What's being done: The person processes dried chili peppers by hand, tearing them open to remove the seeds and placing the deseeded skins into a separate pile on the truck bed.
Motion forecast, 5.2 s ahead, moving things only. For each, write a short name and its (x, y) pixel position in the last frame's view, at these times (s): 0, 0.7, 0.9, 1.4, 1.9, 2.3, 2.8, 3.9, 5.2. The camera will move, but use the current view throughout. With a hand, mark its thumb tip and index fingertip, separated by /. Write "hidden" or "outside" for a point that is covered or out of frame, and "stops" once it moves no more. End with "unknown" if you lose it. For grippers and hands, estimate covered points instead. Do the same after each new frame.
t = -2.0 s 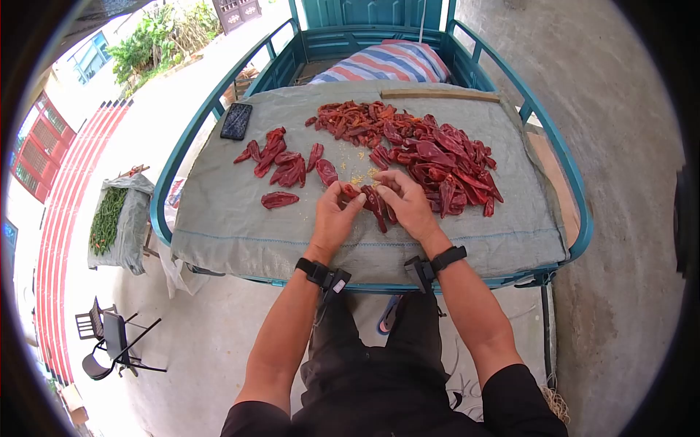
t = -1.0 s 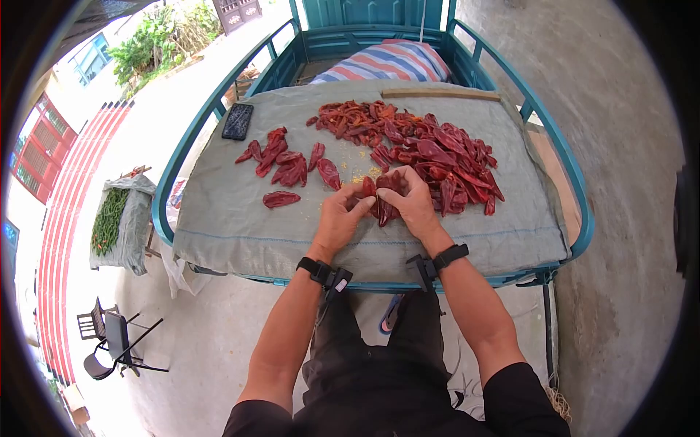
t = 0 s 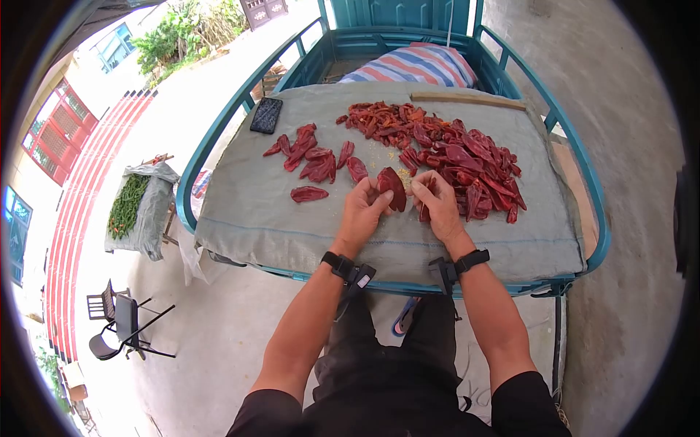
dried red chili pepper: (386, 184) (310, 149) (300, 150) (289, 150) (288, 154) (293, 167) (299, 182) stops
broad dark red dried chili: (395, 191) (324, 164) (312, 164) stops
dried red chili pepper: (424, 201) (425, 203) (424, 201) (424, 201) (424, 201) (423, 203) (416, 199) (391, 185) (333, 161)
left hand: (391, 191)/(389, 188) (315, 158)/(313, 154) (303, 156)/(300, 154) (294, 155)/(289, 155) (298, 155)/(289, 156) (309, 166)/(301, 159) (421, 211)/(413, 200) (402, 193)/(396, 180) (340, 177)/(334, 170)
right hand: (415, 183)/(415, 186) (412, 188)/(413, 190) (411, 189)/(412, 190) (411, 190)/(413, 190) (411, 189)/(413, 191) (414, 184)/(411, 190) (430, 174)/(414, 181) (408, 193)/(403, 186) (408, 193)/(410, 194)

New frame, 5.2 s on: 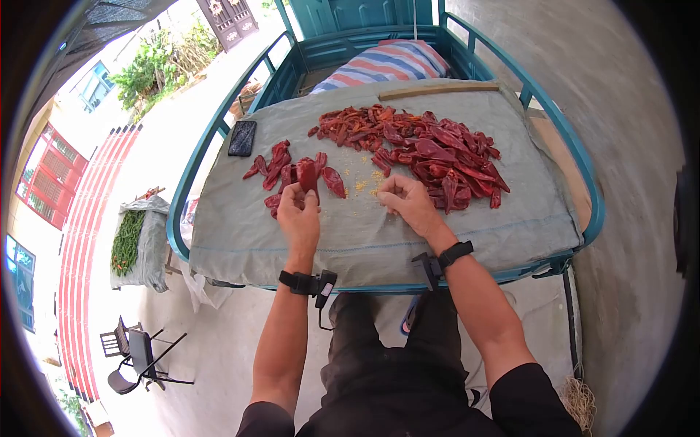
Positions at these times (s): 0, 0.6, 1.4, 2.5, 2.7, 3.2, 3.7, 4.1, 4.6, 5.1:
dried red chili pepper: hidden hidden (380, 162) hidden hidden (361, 182) (353, 170) (356, 174) (346, 189) (338, 193)
dried red chili pepper: hidden hidden hidden hidden hidden hidden (372, 168) (376, 175) (372, 174) (356, 188)
left hand: (312, 190)/(306, 184) (312, 192)/(307, 186) (361, 210)/(360, 203) (358, 209)/(355, 202) (357, 209)/(355, 201) (358, 208)/(355, 201) (364, 209)/(352, 188) (363, 200)/(358, 189) (347, 196)/(353, 190) (350, 197)/(348, 187)
right hand: (380, 196)/(382, 196) (379, 196)/(380, 196) (373, 215)/(372, 206) (381, 168)/(381, 154) (380, 172)/(377, 159) (377, 184)/(369, 175) (360, 177)/(366, 166) (361, 174)/(366, 168) (374, 182)/(378, 178) (361, 197)/(363, 191)

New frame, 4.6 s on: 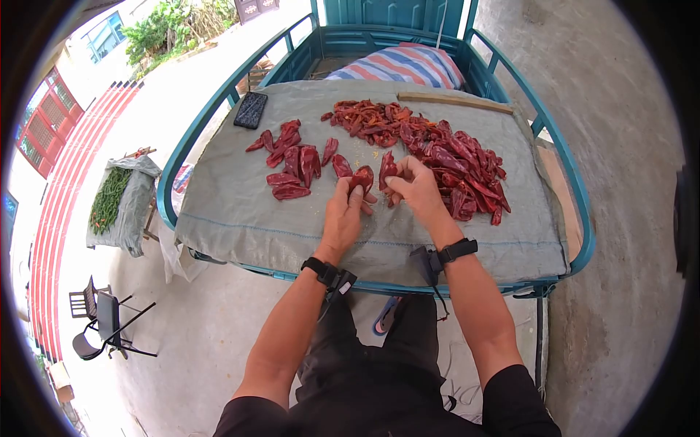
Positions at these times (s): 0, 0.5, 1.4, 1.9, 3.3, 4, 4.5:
dried red chili pepper: (362, 180) (354, 182) (333, 182) (332, 182) (324, 179) (320, 176) (252, 137)
dried red chili pepper: (387, 170) (369, 181) (341, 180) (338, 180) (329, 177) (326, 173) (255, 136)
small orange-red dried chili: (392, 199) (381, 195) (364, 188) (389, 192) (369, 161) hidden hidden
left hand: (359, 187)/(365, 183) (362, 188)/(360, 178) (344, 184)/(342, 179) (342, 183)/(340, 181) (338, 184)/(336, 181) (331, 177)/(330, 173) (260, 142)/(256, 139)
right hand: (388, 179)/(393, 175) (373, 191)/(375, 186) (374, 187)/(364, 180) (400, 178)/(389, 173) (371, 157)/(371, 157) (392, 212)/(396, 207) (396, 211)/(400, 206)

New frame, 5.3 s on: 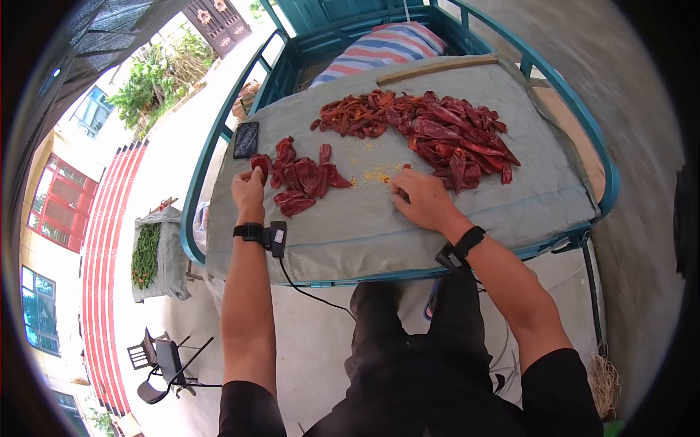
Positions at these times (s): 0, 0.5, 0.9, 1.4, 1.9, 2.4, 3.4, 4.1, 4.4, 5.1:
dried red chili pepper: (264, 166) (276, 173) (276, 173) hidden hidden hidden hidden hidden hidden hidden
dried red chili pepper: hidden hidden hidden hidden hidden hidden (398, 165) (285, 145) (263, 165) (270, 164)
flat tapered red dried chili: hidden hidden hidden hidden (400, 154) (373, 155) stops
left hand: (259, 167)/(252, 173) (356, 152)/(354, 135) (444, 159)/(456, 128) (415, 158)/(423, 142) (398, 156)/(415, 141) (432, 172)/(442, 163) (389, 176)/(390, 167) (291, 159)/(280, 160) (271, 168)/(262, 170) (332, 155)/(332, 138)

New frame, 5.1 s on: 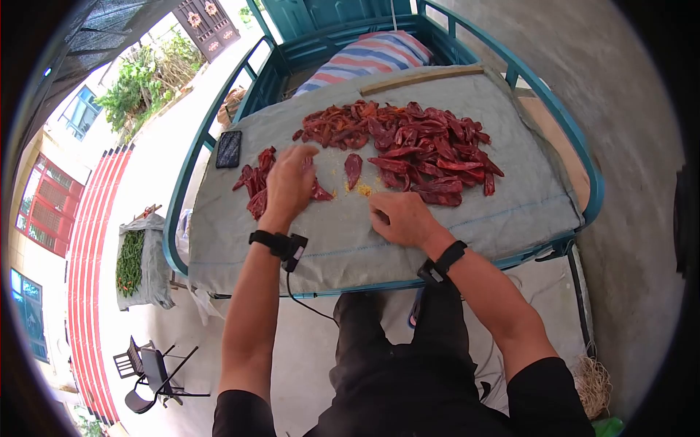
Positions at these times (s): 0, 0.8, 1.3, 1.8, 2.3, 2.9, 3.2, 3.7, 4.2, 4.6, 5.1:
flat tapered red dried chili: (352, 169) (352, 169) (352, 169) (352, 169) (352, 169) (351, 159) (349, 188) (347, 191) (346, 192) (349, 192) (356, 190)
dried red chili pepper: hidden (361, 135) (245, 156) (239, 174) (250, 177) (250, 177) (250, 177) hidden hidden hidden hidden
glossy red dried chili: hidden hidden (388, 176) (388, 176) (388, 176) (388, 176) (388, 176) (388, 176) (398, 180) (375, 178) (376, 185)
left hand: (312, 168)/(313, 151) (360, 148)/(353, 141) (255, 166)/(245, 171) (248, 177)/(236, 184) (344, 176)/(332, 166) (348, 173)/(336, 162) (350, 200)/(340, 193) (348, 203)/(336, 195) (348, 204)/(336, 195) (352, 204)/(342, 202) (356, 205)/(357, 201)
right hand: (376, 216)/(380, 213) (376, 214)/(380, 211) (377, 214)/(381, 211) (377, 213)/(381, 210) (377, 213)/(380, 210) (378, 210)/(381, 206) (396, 188)/(398, 178) (390, 190)/(400, 174) (399, 182)/(402, 176) (385, 190)/(390, 183) (380, 194)/(388, 177)

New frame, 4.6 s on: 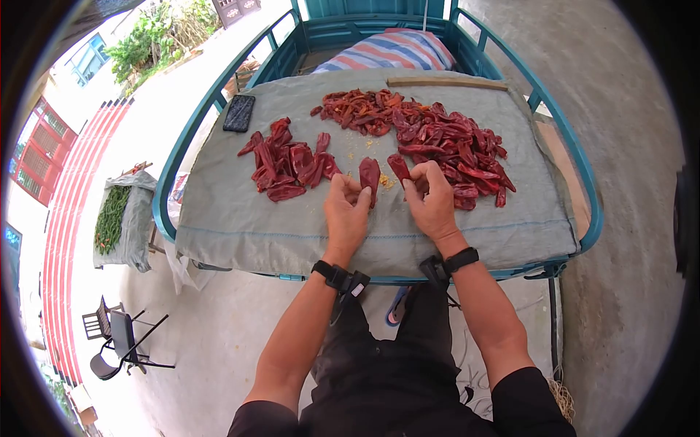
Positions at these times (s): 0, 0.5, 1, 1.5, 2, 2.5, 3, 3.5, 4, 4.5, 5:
flat tapered red dried chili: (370, 177) (377, 177) (375, 175) (372, 174) (375, 175) (374, 171) (368, 168) (368, 168) (275, 132) (251, 129) (254, 111)
glossy red dried chili: (399, 168) (399, 175) (391, 172) (396, 178) (397, 180) (396, 180) (384, 176) (384, 178) (288, 132) (258, 130) (259, 116)
left hand: (369, 190)/(359, 186) (373, 192)/(375, 188) (374, 190)/(372, 185) (375, 189)/(371, 189) (376, 192)/(370, 190) (380, 196)/(371, 186) (373, 192)/(365, 183) (372, 192)/(364, 183) (280, 149)/(269, 144) (266, 135)/(253, 139) (262, 125)/(253, 125)
right hand: (407, 182)/(415, 176) (402, 185)/(413, 170) (387, 184)/(395, 172) (386, 189)/(389, 179) (388, 192)/(389, 180) (387, 192)/(388, 182) (386, 188)/(391, 182) stops

